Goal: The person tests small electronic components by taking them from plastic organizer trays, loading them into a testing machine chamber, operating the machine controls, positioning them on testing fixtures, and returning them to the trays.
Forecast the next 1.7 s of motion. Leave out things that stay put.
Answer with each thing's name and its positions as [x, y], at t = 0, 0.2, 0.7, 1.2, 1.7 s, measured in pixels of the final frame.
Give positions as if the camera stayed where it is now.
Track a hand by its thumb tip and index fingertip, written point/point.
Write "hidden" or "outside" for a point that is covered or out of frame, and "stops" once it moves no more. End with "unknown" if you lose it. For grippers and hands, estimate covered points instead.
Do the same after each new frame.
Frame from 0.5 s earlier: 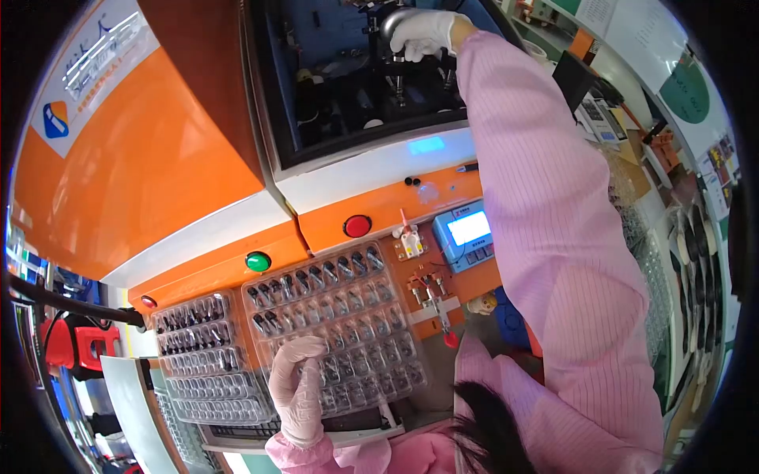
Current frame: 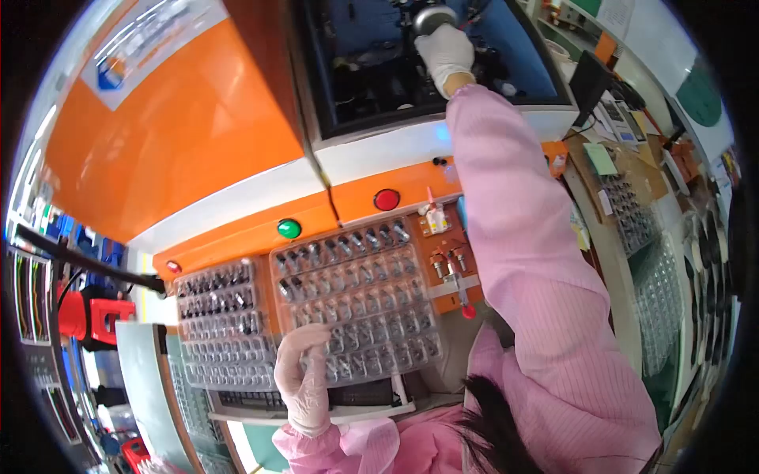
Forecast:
left hand: [321, 346]/[323, 336] [319, 334]/[325, 318] [381, 197]/[369, 188] [379, 201]/[369, 190] [276, 313]/[277, 305]
right hand: [424, 38]/[434, 38] [418, 38]/[437, 41] [548, 161]/[552, 164] [545, 170]/[545, 174] [324, 276]/[312, 274]

